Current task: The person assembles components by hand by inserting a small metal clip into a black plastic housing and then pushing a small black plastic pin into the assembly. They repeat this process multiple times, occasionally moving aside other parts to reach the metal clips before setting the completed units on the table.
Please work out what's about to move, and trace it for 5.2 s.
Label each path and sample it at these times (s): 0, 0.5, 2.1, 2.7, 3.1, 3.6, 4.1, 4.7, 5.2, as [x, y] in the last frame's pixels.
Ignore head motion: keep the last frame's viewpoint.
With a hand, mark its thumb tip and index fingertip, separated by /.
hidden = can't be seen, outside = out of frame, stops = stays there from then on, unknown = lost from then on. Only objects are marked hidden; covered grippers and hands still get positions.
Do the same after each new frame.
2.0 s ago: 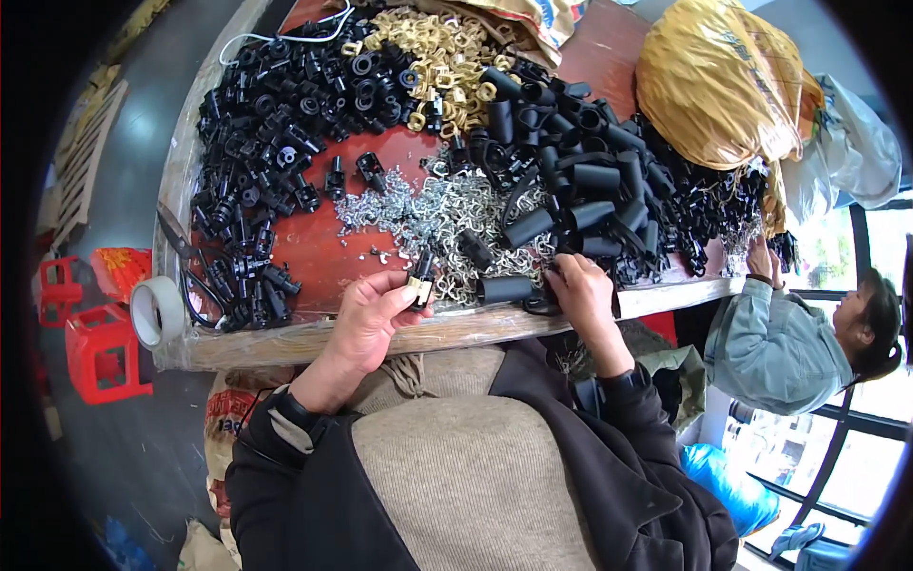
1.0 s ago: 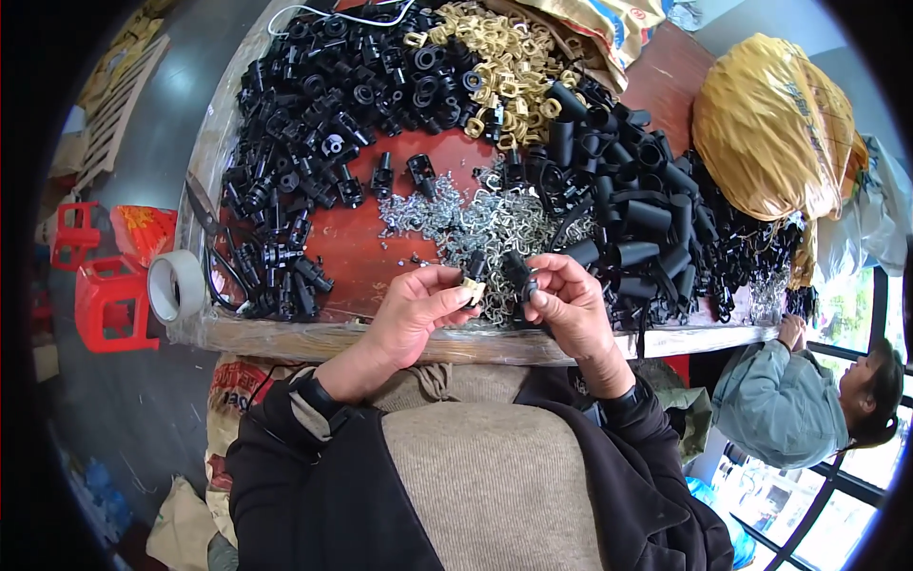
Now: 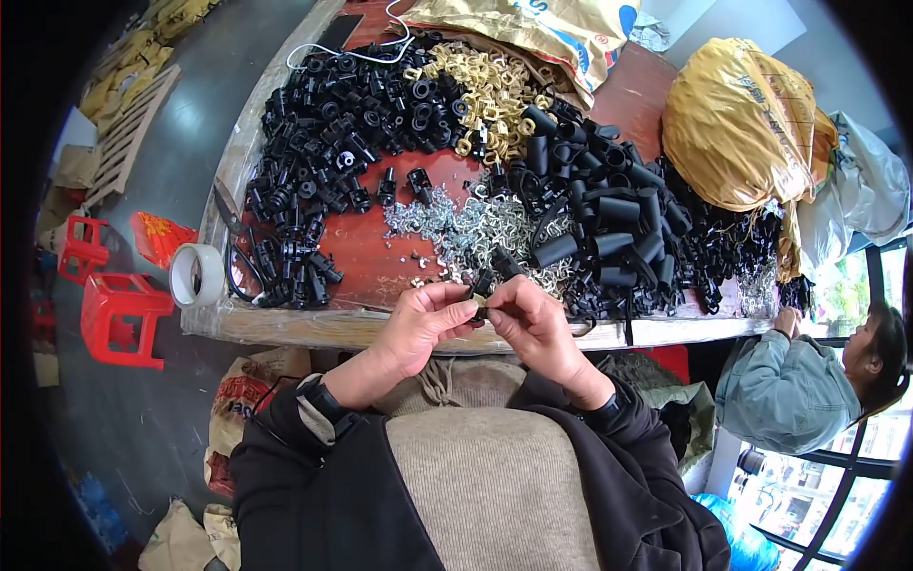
black tubular handle sleeve with strap: hidden hidden [515, 306] [507, 299] [506, 295] [507, 323] [509, 298] [631, 338] hidden
small black plastic pin: [482, 311] [480, 283] hidden hidden hidden hidden hidden hidden hidden
left hand: [468, 303]/[474, 293] [467, 289]/[478, 284] [475, 303]/[482, 286] [474, 294]/[478, 279] [468, 273]/[474, 258] [481, 296]/[478, 265] [485, 295]/[486, 255] [489, 300]/[490, 274] [428, 218]/[429, 189]
right hand: [493, 315]/[493, 303] [483, 296]/[486, 268] [525, 279]/[501, 292] [511, 278]/[492, 288] [529, 255]/[506, 251] [508, 369]/[465, 270] [504, 317]/[483, 247] [645, 336]/[624, 306] [665, 396]/[672, 395]

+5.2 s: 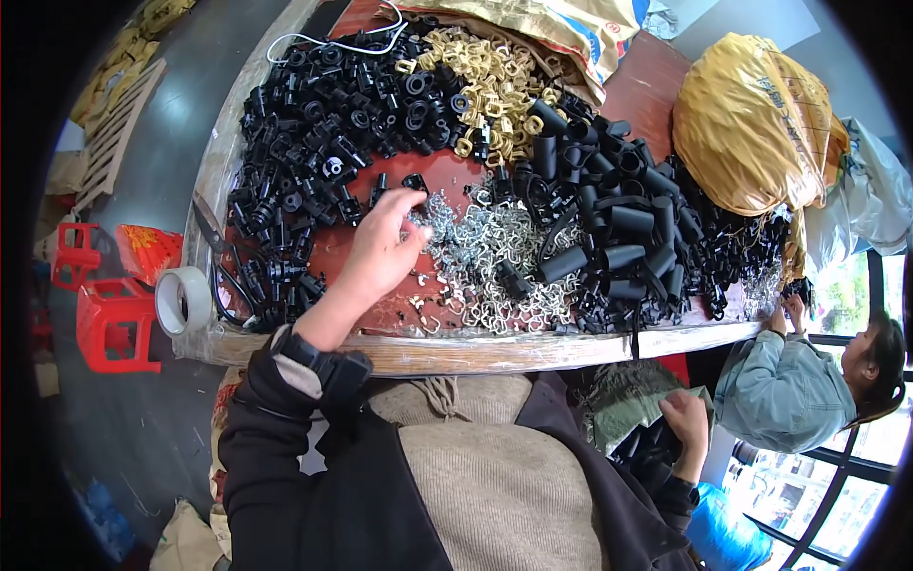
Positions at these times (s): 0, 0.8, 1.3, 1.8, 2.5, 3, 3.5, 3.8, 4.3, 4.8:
black plastic inner housing: [415, 190] [388, 253] [399, 290] [387, 296] [404, 281] [423, 295] [435, 313] [435, 292] [429, 291] [435, 278]
left hand: [424, 230]/[425, 197] [381, 247]/[393, 237] [419, 299]/[418, 286] [406, 295]/[402, 294] [415, 279]/[424, 276] [405, 287]/[431, 280] [436, 312]/[457, 307] [429, 300]/[446, 294] [423, 298]/[437, 290] [425, 286]/[441, 276]
right hand: [666, 402]/[673, 401] [437, 276]/[431, 266] [435, 291]/[438, 293] [421, 296]/[421, 302] [437, 287]/[440, 283] [433, 307]/[436, 302] [450, 324]/[453, 320] [449, 305]/[454, 301] [515, 250]/[519, 245] [524, 249]/[527, 240]

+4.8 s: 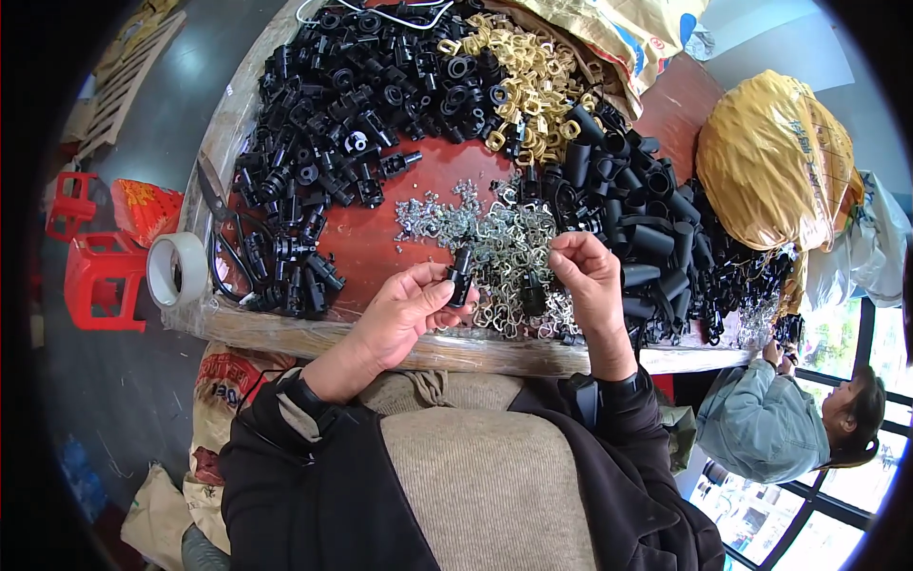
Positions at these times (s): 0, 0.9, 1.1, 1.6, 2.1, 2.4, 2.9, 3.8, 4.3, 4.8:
black plastic inner housing: [459, 277] [475, 290] [476, 294] [476, 281] [482, 291] [479, 296] [474, 293] [454, 274] [464, 282] [464, 276]
small metal clip: [551, 256] [495, 296] [495, 303] [499, 294] [485, 307] [480, 309] hidden hidden hidden hidden
tan plastic ring clip: hidden hidden hidden hidden hidden hidden hidden [533, 169] [494, 284] [487, 297]
left hand: [446, 284]/[462, 274] [458, 295]/[486, 294] [457, 296]/[484, 296] [459, 287]/[479, 277] [460, 296]/[476, 286] [462, 302]/[476, 294] [460, 308]/[474, 296] [442, 290]/[454, 278] [448, 294]/[464, 279] [446, 289]/[465, 277]
right hand: [549, 258]/[553, 248] [498, 307]/[495, 292] [497, 308]/[502, 297] [502, 296]/[508, 296] [493, 313]/[495, 307] [491, 320]/[493, 312] [480, 315]/[486, 300] [525, 181]/[537, 171] [504, 264]/[487, 261] [485, 278]/[469, 280]

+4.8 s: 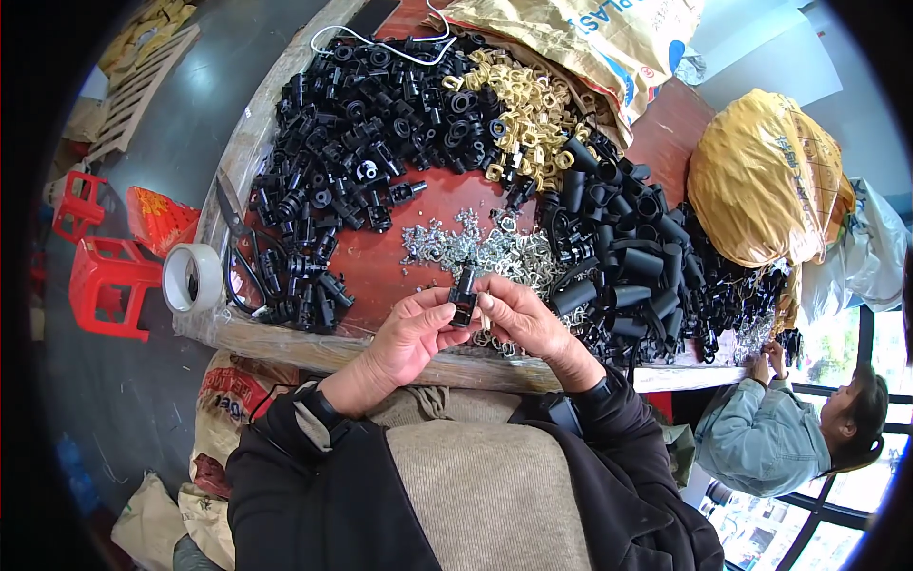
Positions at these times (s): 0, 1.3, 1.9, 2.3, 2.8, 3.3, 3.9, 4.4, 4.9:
black plastic inner housing: [464, 295] [469, 298] [469, 301] [469, 303] [469, 303] [469, 304] [470, 305] [468, 314] [461, 310]
tan plastic ring clip: [485, 315] [486, 308] [472, 316] [469, 315] [470, 318] [468, 317] [467, 319] [463, 333] [459, 319]
right hand: [482, 297]/[468, 300] [500, 288]/[491, 304] [487, 297]/[482, 313] [485, 309]/[481, 314] [485, 310]/[485, 314] [477, 313]/[481, 314] [476, 316]/[482, 291] [476, 324]/[466, 300] [485, 308]/[473, 296]

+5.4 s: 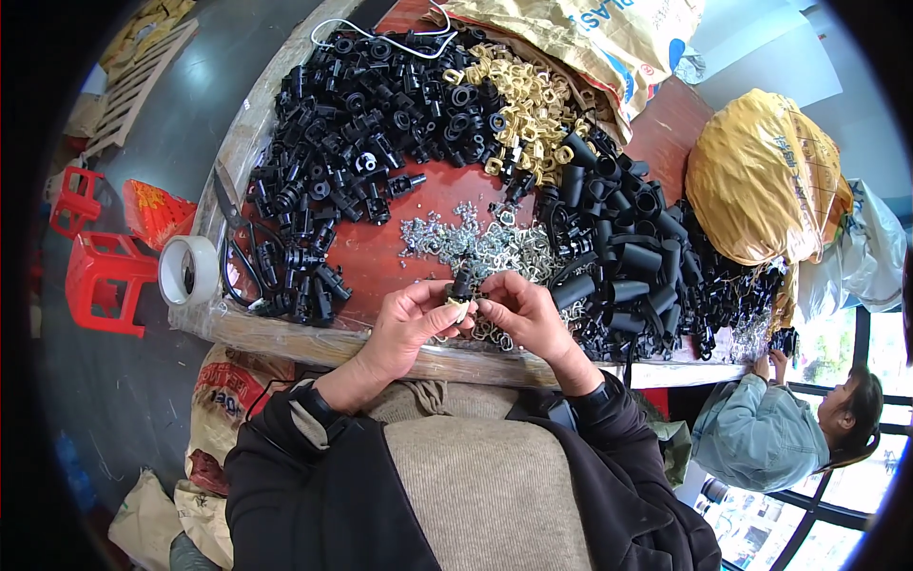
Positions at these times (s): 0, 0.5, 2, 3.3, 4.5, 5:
black plastic inner housing: [461, 290] [463, 305] [448, 298] [460, 299] [473, 303] [474, 308]
tan plastic ring clip: [456, 307] [464, 320] [447, 305] [462, 309] [471, 313] [473, 318]
small black plastic pin: hidden hidden hidden [547, 314] [485, 311] [490, 310]
left hand: [453, 305]/[465, 292] [459, 322]/[466, 293] [436, 293]/[452, 302] [452, 299]/[462, 301] [460, 305]/[470, 306] unknown
right hand: [483, 307]/[483, 292] [562, 332]/[569, 322] [604, 353]/[612, 347] [557, 318]/[560, 309] [494, 321]/[494, 312] [501, 314]/[498, 305]

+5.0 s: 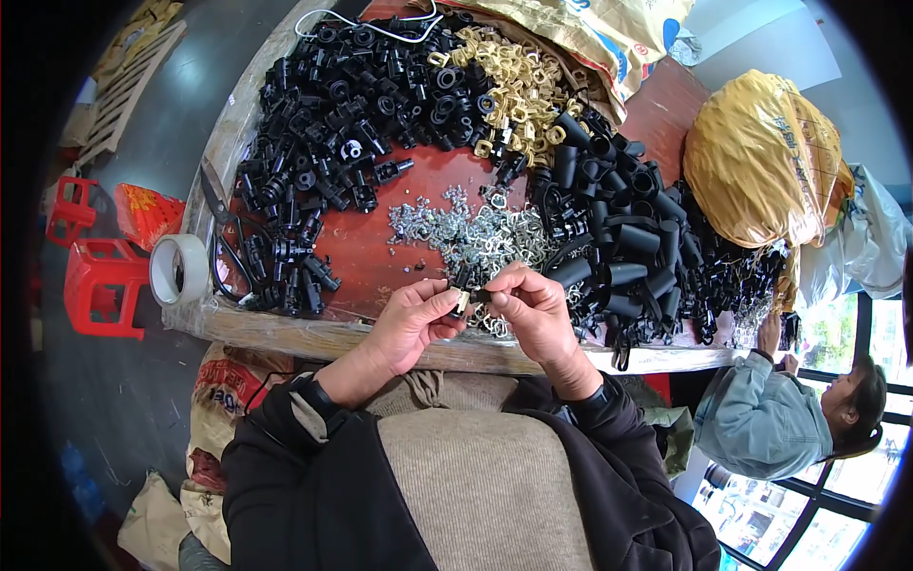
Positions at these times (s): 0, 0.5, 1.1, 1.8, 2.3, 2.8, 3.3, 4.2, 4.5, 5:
black plastic inner housing: [467, 295] [469, 300] [470, 303] [469, 311] [476, 305] [480, 306] [483, 312] [468, 313] [475, 309] [481, 307]
small black plastic pin: [482, 295] [473, 309] [473, 313] hidden hidden hidden hidden hidden hidden hidden
black tubular handle sleeve with strap: [569, 273] [569, 273] [569, 273] [569, 273] [565, 274] [580, 285] [536, 304] [493, 331] stops
right hand: [494, 300]/[491, 290] [487, 319]/[484, 308] [481, 321]/[480, 309] [478, 319]/[479, 293] [585, 292]/[580, 262] [584, 307]/[595, 276] [554, 290]/[523, 292] [499, 329]/[497, 302] [499, 374]/[478, 296] [508, 381]/[481, 283]

